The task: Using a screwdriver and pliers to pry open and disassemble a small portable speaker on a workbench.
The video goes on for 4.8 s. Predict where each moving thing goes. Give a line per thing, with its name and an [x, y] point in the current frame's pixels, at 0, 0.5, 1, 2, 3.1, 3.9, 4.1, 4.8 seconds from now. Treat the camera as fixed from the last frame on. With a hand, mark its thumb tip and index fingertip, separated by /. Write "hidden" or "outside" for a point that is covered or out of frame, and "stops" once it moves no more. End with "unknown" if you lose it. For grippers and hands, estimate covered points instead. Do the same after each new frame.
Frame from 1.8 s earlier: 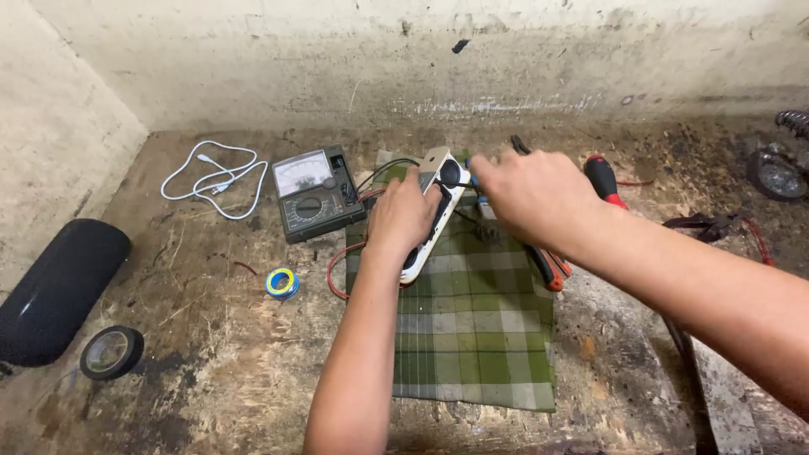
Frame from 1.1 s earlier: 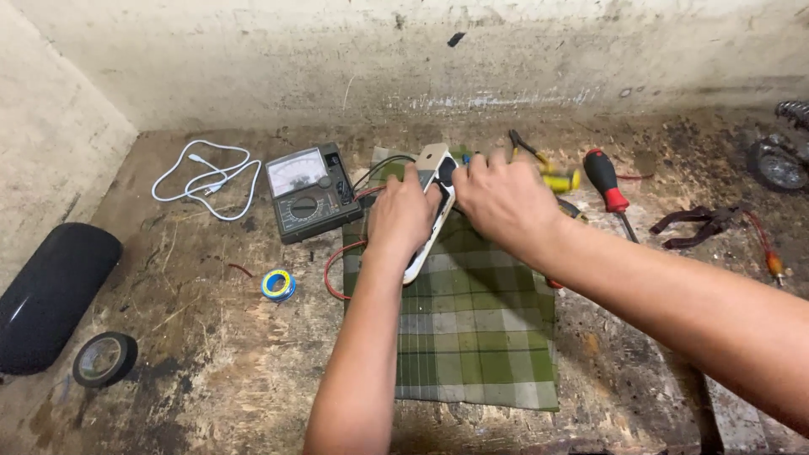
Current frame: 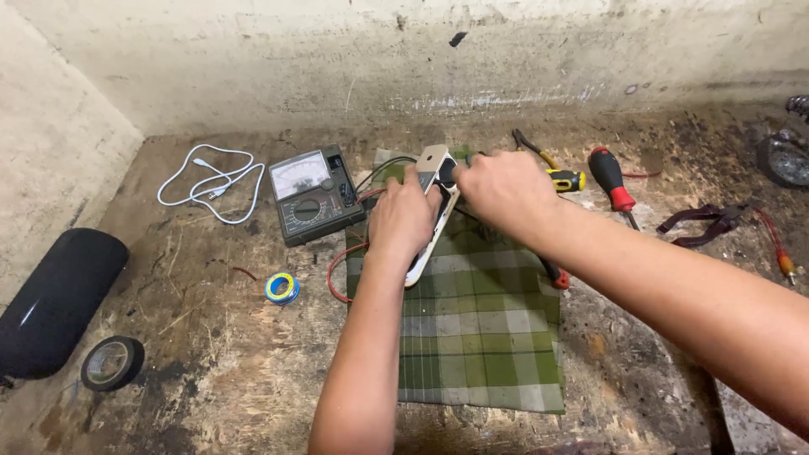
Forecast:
yellow and black screwdriver: [551, 181] [546, 176] [540, 171] hidden hidden hidden [536, 172] [509, 176]
right hand: [474, 181]/[476, 185] [465, 180]/[474, 189] [465, 184]/[469, 188] [455, 181]/[467, 187] [456, 183]/[459, 186] [449, 185]/[454, 187] [459, 186]/[455, 180] [460, 179]/[463, 183]

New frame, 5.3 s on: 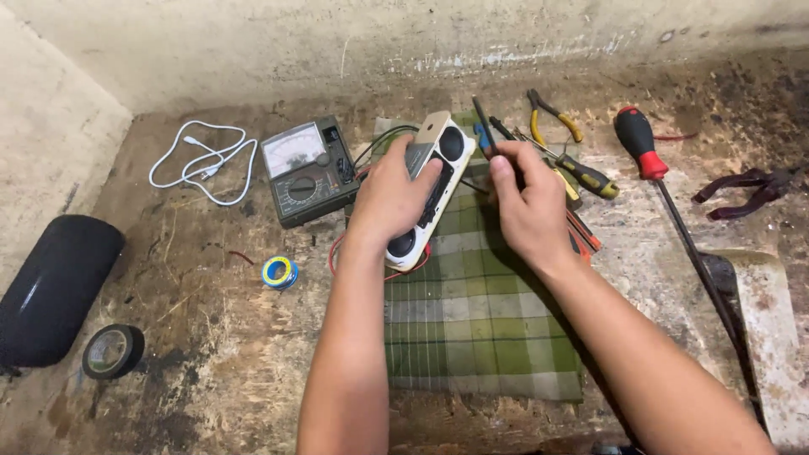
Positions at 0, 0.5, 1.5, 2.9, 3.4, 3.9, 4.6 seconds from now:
small white and beige portable speaker: [427, 191] [466, 158] [464, 159] [504, 162] [471, 163] [462, 163] [464, 164]
yellow and black screwdriver: [496, 148] [504, 179] [506, 175] [540, 165] [551, 127] [560, 142] [511, 149]
left hand: [437, 159]/[409, 139] [456, 133]/[445, 94] [440, 123]/[458, 120] [514, 141]/[481, 128] [456, 124]/[458, 129] [431, 123]/[450, 133] [440, 119]/[451, 136]
right hand: [502, 160]/[487, 152] [475, 175]/[495, 134] [475, 170]/[479, 142] [518, 151]/[523, 151] [555, 133]/[543, 123] [558, 136]/[561, 117] [517, 153]/[510, 152]

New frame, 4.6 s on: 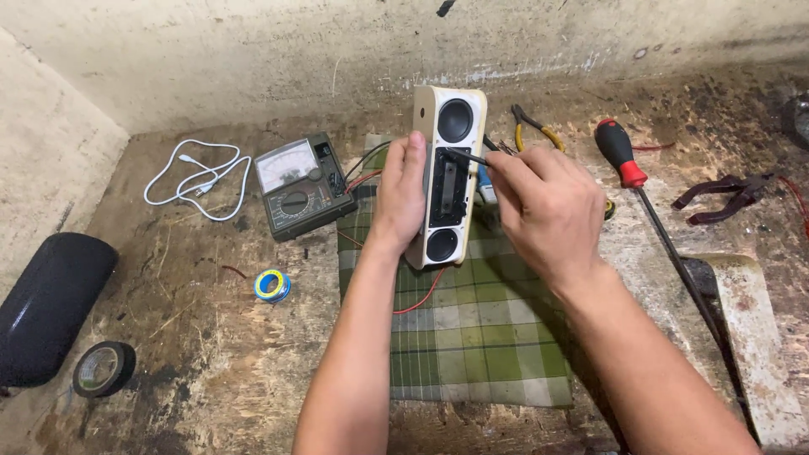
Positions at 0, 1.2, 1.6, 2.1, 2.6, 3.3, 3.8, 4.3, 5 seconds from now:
small white and beige portable speaker: [447, 177] [452, 177] [453, 178] [454, 178] [453, 177] [453, 179] [451, 179] [448, 179] [431, 176]
yellow and black screwdriver: [490, 162] [493, 165] [500, 162] [503, 163] [623, 191] [601, 136] [598, 128] [596, 170] [530, 256]
left hand: [422, 134]/[435, 150] [429, 135]/[433, 145] [444, 136]/[436, 143] [443, 136]/[435, 143] [436, 140]/[432, 150] [436, 142]/[432, 145] [435, 141]/[433, 148] [431, 139]/[430, 148] [397, 130]/[415, 146]
right hand: [496, 166]/[489, 165] [497, 166]/[490, 168] [504, 161]/[496, 163] [502, 165]/[499, 167] [513, 162]/[520, 177] [490, 153]/[504, 163] [482, 143]/[490, 154] [486, 159]/[486, 163] [485, 183]/[485, 172]

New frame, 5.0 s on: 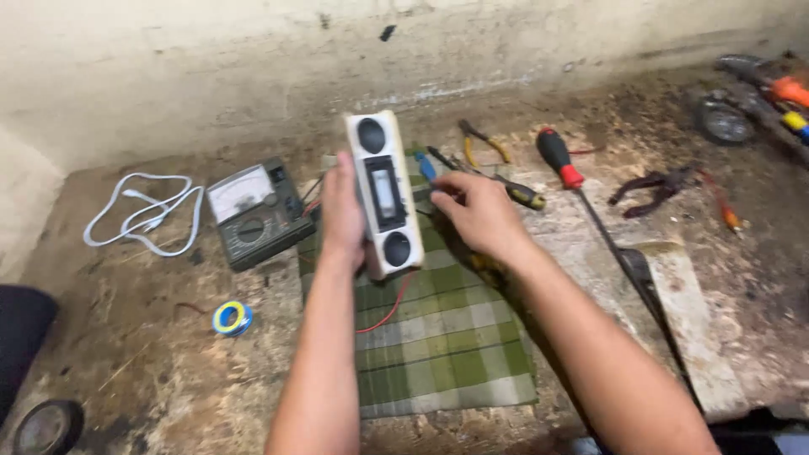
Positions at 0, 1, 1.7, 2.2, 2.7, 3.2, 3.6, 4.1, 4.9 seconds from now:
small white and beige portable speaker: [383, 193] [377, 190] [371, 194] [369, 191] [372, 192] [376, 191] [377, 193] [385, 205] [386, 212]
yellow and black screwdriver: [479, 262] [437, 243] stops
yellow-handled pliers: [480, 143] [467, 142] [370, 189] [368, 185] [370, 188] [374, 181] [376, 182] [403, 176] [397, 190]
left hand: [344, 151]/[366, 165] [348, 147]/[379, 156] [329, 144]/[354, 163] [330, 135]/[355, 159] [337, 139]/[365, 158] [335, 140]/[359, 167] [333, 141]/[361, 167] [361, 154]/[393, 162] [370, 158]/[398, 177]
right hand: [436, 195]/[435, 185] [477, 152]/[490, 140] [400, 168]/[397, 196] [403, 177]/[389, 202] [402, 175]/[390, 199] [401, 174]/[399, 194] [403, 174]/[403, 196] [423, 175]/[425, 194] [423, 179]/[420, 210]

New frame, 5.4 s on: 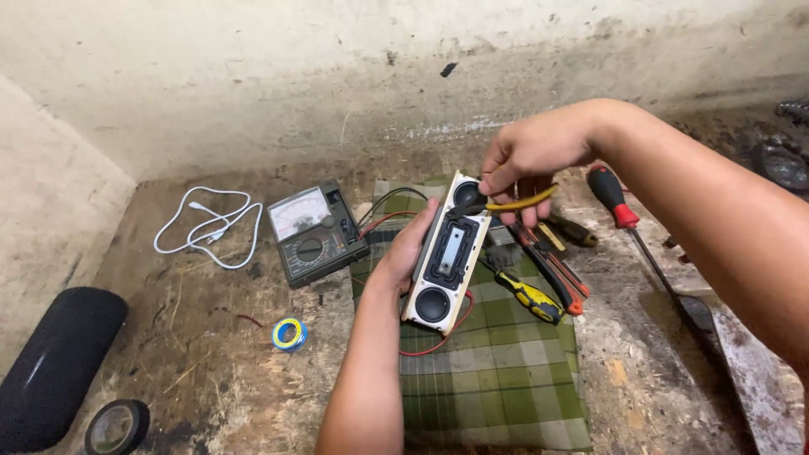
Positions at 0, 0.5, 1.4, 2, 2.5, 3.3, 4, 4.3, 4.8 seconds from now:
yellow-handled pliers: [502, 203] [486, 242] [486, 244] [515, 206] [514, 223] [487, 235] [493, 232] [495, 236] [498, 248]
left hand: [440, 202]/[463, 223] [439, 194]/[460, 217] [434, 196]/[456, 215] [448, 204]/[466, 219] [437, 201]/[466, 221] [435, 197]/[457, 213] [439, 196]/[465, 211] [445, 191]/[467, 212] [482, 235]/[472, 228]
right hand: [482, 196]/[504, 211] [482, 225]/[483, 253] [489, 225]/[483, 251] [494, 191]/[518, 205] [505, 193]/[505, 222] [489, 215]/[483, 241] [490, 211]/[502, 236] [495, 215]/[507, 241] [499, 227]/[496, 253]

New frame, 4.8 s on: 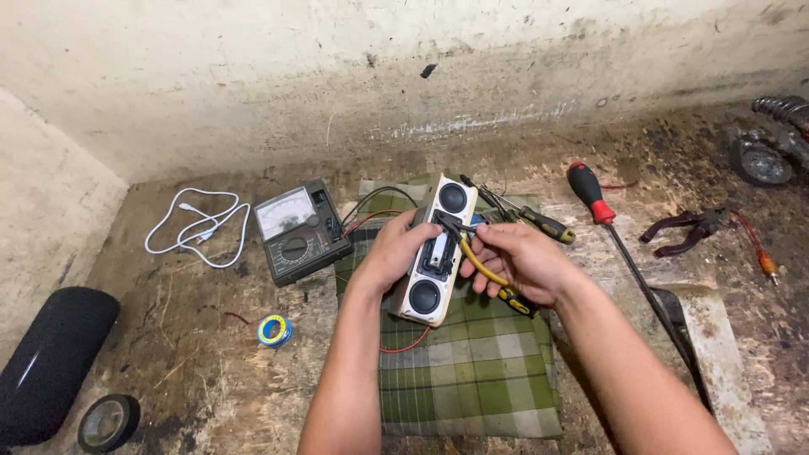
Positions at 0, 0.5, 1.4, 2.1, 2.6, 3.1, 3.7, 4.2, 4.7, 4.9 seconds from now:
small white and beige portable speaker: [436, 249] [422, 276] [422, 282] [422, 282] [421, 283] [419, 282] [435, 298] [426, 287] [420, 283] [418, 283]
yellow-handled pliers: [474, 246] [463, 265] [465, 274] [469, 276] [469, 274] [462, 272] [498, 272] [436, 231] [483, 240] [530, 234]
left hand: [455, 235]/[448, 228] [429, 246]/[414, 228] [430, 249]/[424, 230] [429, 254]/[430, 231] [430, 254]/[430, 231] [423, 250]/[422, 229] [446, 273]/[449, 244] [431, 260]/[433, 226] [425, 256]/[422, 229] [424, 257]/[421, 228]
right hand: [474, 226]/[472, 251] [462, 246]/[461, 269] [467, 255]/[467, 280] [472, 257]/[467, 282] [469, 255]/[469, 279] [462, 255]/[460, 279] [488, 261]/[503, 280] [431, 237]/[465, 215] [490, 259]/[502, 260] [518, 239]/[524, 251]

